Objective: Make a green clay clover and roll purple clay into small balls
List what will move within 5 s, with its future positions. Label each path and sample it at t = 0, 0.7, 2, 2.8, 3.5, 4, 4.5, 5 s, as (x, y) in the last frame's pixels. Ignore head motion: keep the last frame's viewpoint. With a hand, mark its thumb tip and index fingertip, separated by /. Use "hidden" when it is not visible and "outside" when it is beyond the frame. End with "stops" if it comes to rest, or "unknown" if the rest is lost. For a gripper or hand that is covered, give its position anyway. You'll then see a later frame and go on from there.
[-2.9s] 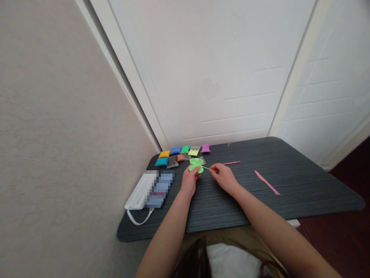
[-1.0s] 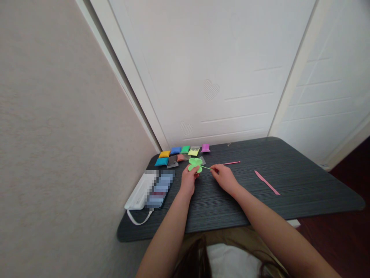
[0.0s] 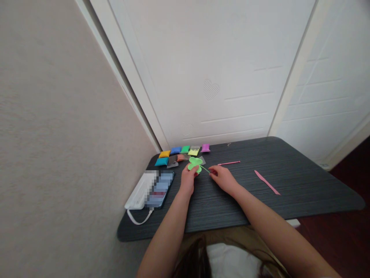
green clay clover: (195, 164) (208, 160) (219, 156) (262, 142) (250, 142) stops
left hand: (199, 166)/(197, 163) (209, 165)/(207, 162) (209, 171)/(211, 168) (211, 172)/(213, 172) (213, 173)/(214, 173) unknown
right hand: (211, 174)/(207, 169) (214, 163)/(212, 162) (220, 157)/(220, 160) (263, 142)/(263, 145) (251, 140)/(254, 141) (258, 134)/(258, 137) (261, 137)/(261, 139) (256, 133)/(254, 133)

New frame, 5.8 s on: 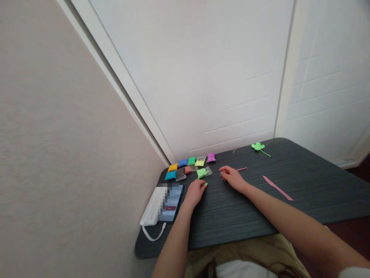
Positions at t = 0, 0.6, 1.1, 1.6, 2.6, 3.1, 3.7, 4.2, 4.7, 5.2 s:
small green clay lump: (206, 184) (215, 177) (216, 180) (220, 180) hidden hidden (220, 183) stops
bag of light green clay: (203, 173) (203, 173) (203, 173) (206, 174) (206, 180) (212, 181) (213, 178) (210, 176) stops
left hand: (207, 186)/(208, 186) (215, 177)/(217, 180) (211, 179)/(213, 179) (206, 179)/(205, 172) (209, 181)/(207, 183) (212, 183)/(211, 182) (216, 181)/(211, 171) (208, 179)/(209, 175) (205, 177)/(206, 173) (210, 181)/(211, 175)
right hand: (222, 174)/(219, 172) (217, 181)/(216, 177) (218, 182)/(216, 180) (221, 183)/(220, 181) (219, 182)/(216, 178) (217, 180)/(215, 180) (219, 175)/(218, 176) (216, 175)/(218, 177) (214, 173)/(215, 175) (218, 173)/(218, 175)

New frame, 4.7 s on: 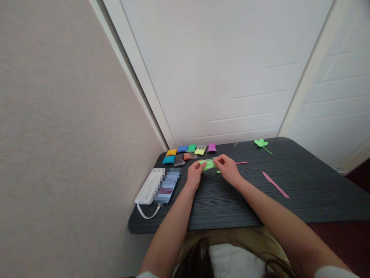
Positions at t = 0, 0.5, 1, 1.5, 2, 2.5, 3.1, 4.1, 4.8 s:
small green clay lump: (219, 172) (219, 172) (219, 172) (219, 172) (219, 172) (219, 172) (219, 164) (216, 164) hidden

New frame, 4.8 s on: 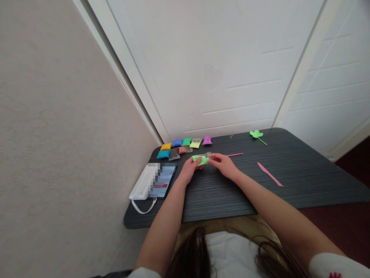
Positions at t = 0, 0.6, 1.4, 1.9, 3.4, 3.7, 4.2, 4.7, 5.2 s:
bag of light green clay: (201, 159) (201, 160) (201, 159) (204, 161) (204, 166) stops
left hand: (201, 159)/(203, 158) (200, 158)/(203, 158) (199, 157)/(202, 157) (198, 158)/(203, 158) (206, 165)/(207, 159) (207, 167)/(208, 161) (203, 162)/(205, 161) (206, 163)/(206, 163) (202, 161)/(201, 162)
right hand: (210, 161)/(207, 156) (209, 161)/(206, 157) (212, 160)/(206, 159) (213, 157)/(212, 158) (209, 164)/(205, 160) (208, 165)/(204, 164) (209, 163)/(210, 162) stops

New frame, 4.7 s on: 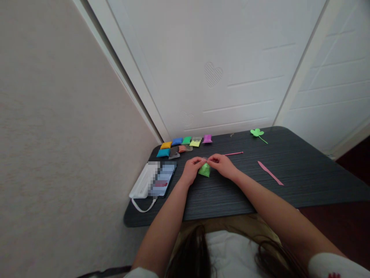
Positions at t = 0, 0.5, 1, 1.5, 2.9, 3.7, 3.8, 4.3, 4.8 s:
bag of light green clay: (205, 168) (204, 166) (206, 165) (208, 166) (182, 141) (193, 150) (190, 151) stops
bag of purple clay: (208, 139) (208, 139) (208, 139) (208, 139) (208, 139) (204, 140) (202, 142) (210, 161) (213, 156)
left hand: (205, 162)/(206, 162) (202, 159)/(201, 161) (202, 160)/(202, 159) (204, 162)/(205, 161) (189, 148)/(188, 143) (198, 155)/(194, 147) (201, 155)/(193, 143) (208, 165)/(208, 160) (208, 164)/(207, 152)
right hand: (209, 162)/(208, 163) (208, 161)/(208, 162) (211, 159)/(210, 160) (212, 160)/(211, 161) (212, 147)/(211, 143) (208, 141)/(207, 142) (207, 143)/(207, 144) (216, 162)/(214, 164) (215, 161)/(216, 163)

